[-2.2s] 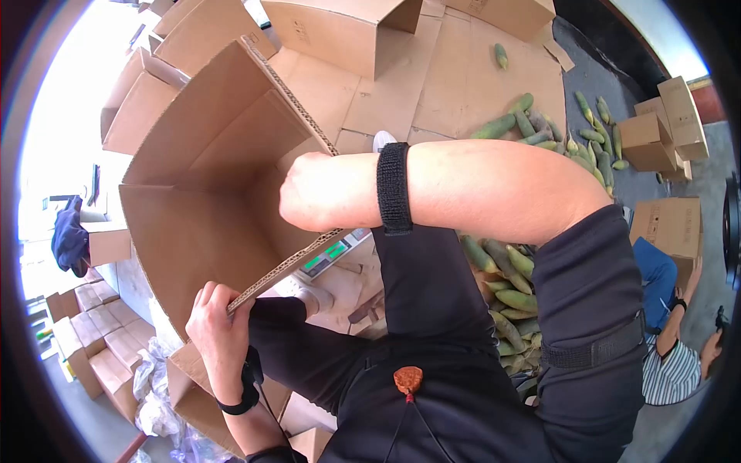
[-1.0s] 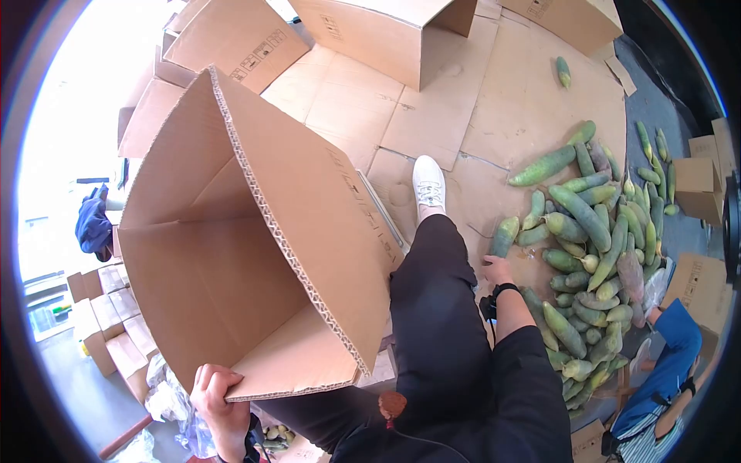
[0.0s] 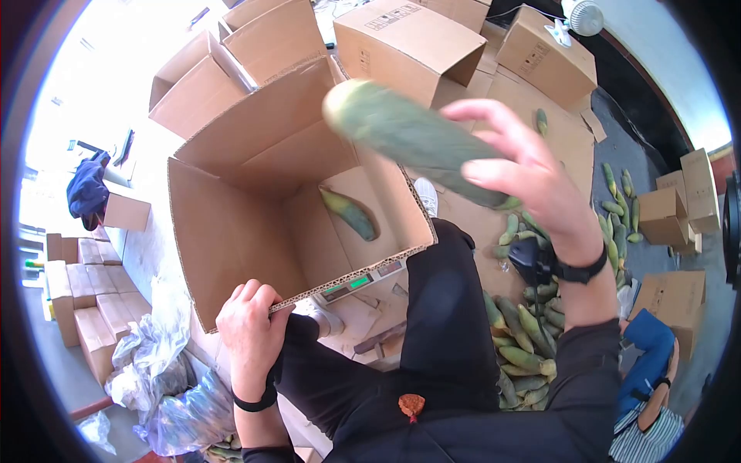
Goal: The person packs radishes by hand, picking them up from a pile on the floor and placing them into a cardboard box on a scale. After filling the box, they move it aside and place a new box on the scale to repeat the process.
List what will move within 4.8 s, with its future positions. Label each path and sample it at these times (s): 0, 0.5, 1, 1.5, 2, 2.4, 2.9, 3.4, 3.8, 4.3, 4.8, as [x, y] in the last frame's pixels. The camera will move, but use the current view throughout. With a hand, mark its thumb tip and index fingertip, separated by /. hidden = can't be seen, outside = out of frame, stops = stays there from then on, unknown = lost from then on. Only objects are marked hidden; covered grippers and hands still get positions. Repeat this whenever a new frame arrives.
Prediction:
thick dark green radish: [417, 139] [321, 245] [351, 251] stops
short green radish: [494, 313] [494, 313] [494, 313] [482, 296] [473, 301] [476, 292] [502, 196] [343, 193] [352, 222] [346, 234] [346, 234]
right hand: [474, 170]/[450, 117] [332, 237]/[316, 231] [487, 181]/[476, 171] [476, 291]/[487, 283] [471, 290]/[486, 290] [476, 280]/[482, 277] [523, 222]/[521, 197] [341, 189]/[331, 182] [323, 215]/[330, 209] [501, 181]/[487, 169] [512, 322]/[512, 322]

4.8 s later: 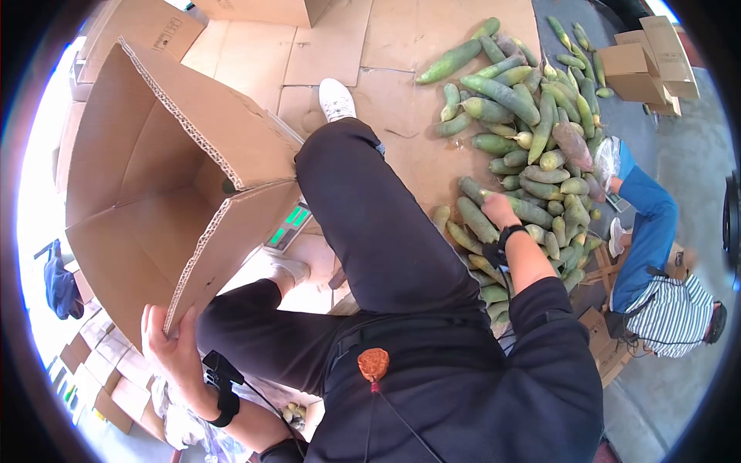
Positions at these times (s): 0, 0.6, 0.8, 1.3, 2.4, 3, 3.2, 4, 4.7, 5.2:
pale mottled green radish: [477, 220] [476, 219] [462, 225] [452, 195] [171, 199] [236, 185] stops
long dark green radish: [475, 191] [475, 191] [475, 191] [475, 191] [475, 191] [475, 191] [475, 191] [476, 196] outside [86, 162]
left hand: [187, 311]/[173, 315] [187, 308]/[173, 317] [187, 309]/[174, 319] [182, 317]/[168, 326] [184, 317]/[171, 326] [185, 307]/[169, 323] [186, 307]/[172, 320] [185, 312]/[172, 323] [183, 316]/[169, 330] [185, 320]/[171, 333]
right hand: [484, 207]/[484, 207] [486, 261]/[502, 247] [469, 264]/[482, 255] [482, 187]/[483, 198] [127, 199]/[142, 198] [344, 24]/[331, 23] [457, 153]/[456, 145] [495, 203]/[494, 194] unknown

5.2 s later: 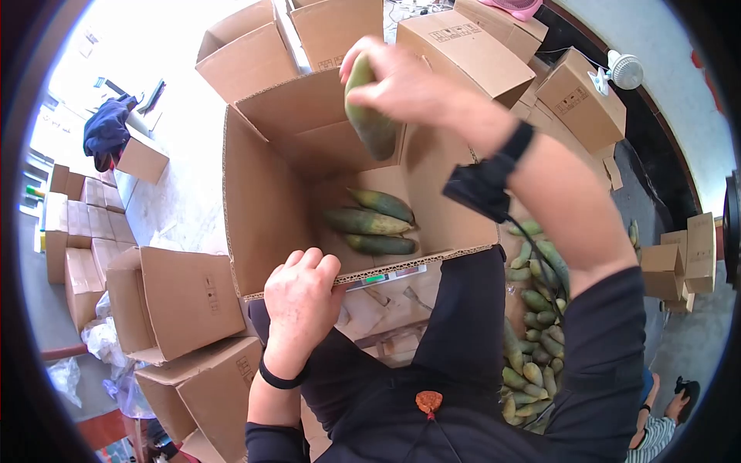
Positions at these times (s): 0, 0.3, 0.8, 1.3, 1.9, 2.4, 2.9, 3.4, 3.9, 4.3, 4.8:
long dark green radish: [369, 110] [343, 152] [366, 169] [385, 185] stops
stubby pale green radish: [488, 332] [488, 332] [488, 332] [488, 332] [488, 332] [478, 334] [484, 297] [547, 160] [317, 149] [362, 201] [362, 201]
left hand: [344, 283]/[327, 283] [337, 289]/[327, 284] [337, 289]/[329, 283] [348, 278]/[331, 276] [348, 274]/[338, 267] [342, 272]/[333, 272] [348, 274]/[337, 268] [352, 274]/[334, 272] [350, 276]/[331, 270] [339, 276]/[321, 267] [342, 271]/[333, 258]
right hand: [352, 97]/[349, 76] [351, 159]/[340, 150] [344, 163]/[342, 153] [480, 119]/[463, 103] [482, 322]/[480, 322] [462, 339]/[464, 333] [474, 302]/[474, 294] [580, 203]/[563, 180] [428, 217]/[417, 192] [547, 236]/[542, 228] [493, 324]/[491, 323]

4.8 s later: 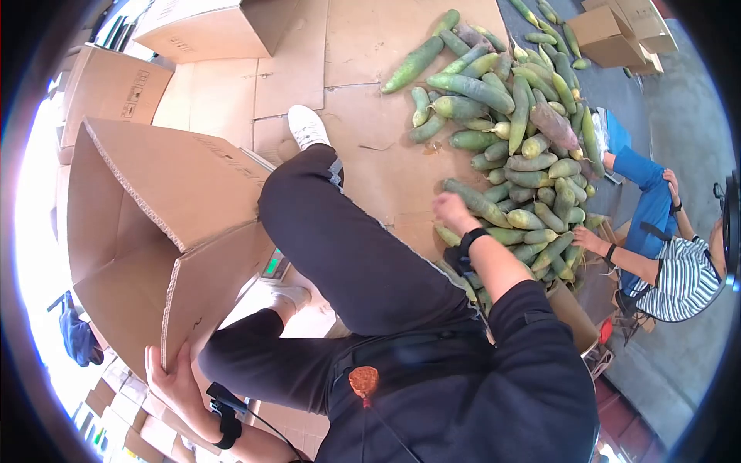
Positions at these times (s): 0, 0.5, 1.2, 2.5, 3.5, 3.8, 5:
slender light green radish: [448, 236] [447, 234] [373, 149] hidden hidden hidden hidden
left hand: [181, 346]/[167, 345] [176, 347]/[162, 347] [182, 348]/[169, 360] [148, 376]/[141, 369] [140, 373]/[143, 359] stops
right hand: [433, 205]/[431, 204] [449, 254]/[449, 248] [381, 165]/[370, 162] [370, 114]/[353, 108] [429, 228]/[426, 228] [423, 215]/[419, 211] [420, 159]/[418, 155]

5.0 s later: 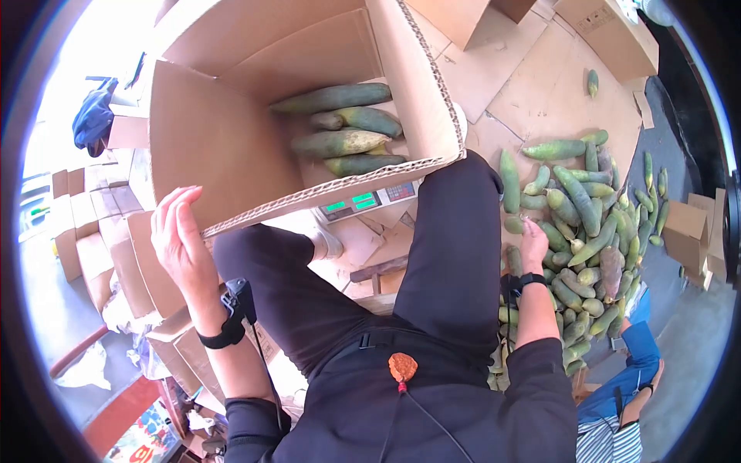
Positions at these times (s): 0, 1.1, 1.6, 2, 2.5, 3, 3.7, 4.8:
curved green radish: [515, 225] [330, 136] hidden hidden hidden hidden hidden hidden
yellow-green radish: hidden hidden hidden hidden hidden hidden [511, 333] outside
left hand: [180, 203]/[194, 193] [182, 206]/[195, 202] [183, 204]/[196, 202] [183, 203]/[187, 202] [180, 191]/[191, 182] [187, 184]/[194, 180] [185, 187]/[197, 185] [195, 193]/[199, 191]
right hand: [524, 224]/[523, 220] [337, 82]/[322, 82] [550, 130]/[537, 119] [534, 226]/[535, 223] [495, 278]/[494, 280] [518, 305]/[517, 302] [517, 326]/[518, 329] unknown

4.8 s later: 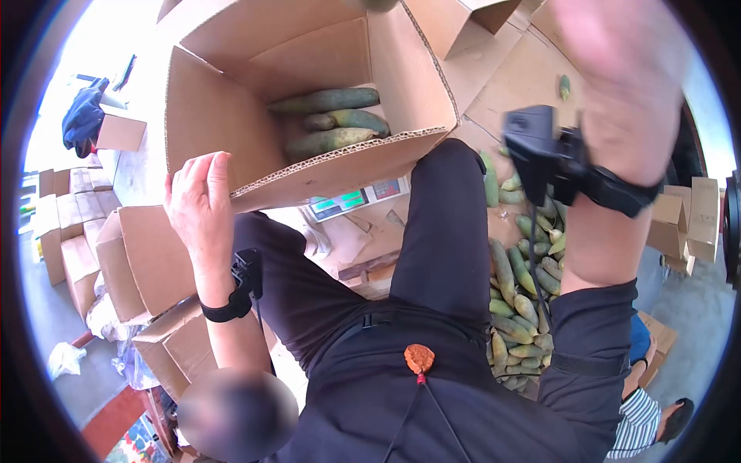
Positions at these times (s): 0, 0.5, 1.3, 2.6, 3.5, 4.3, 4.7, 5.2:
yellow-green radish: [380, 5] [361, 130] stops
green radish with a pale end: hidden hidden [509, 303] [559, 217] [340, 138] [371, 127] stops
left hand: [221, 155]/[220, 159] [215, 155]/[220, 159] [217, 151]/[221, 160] [223, 156]/[224, 160] [222, 168]/[220, 172] [235, 175]/[234, 177] [243, 180]/[243, 180] [245, 185]/[247, 181]

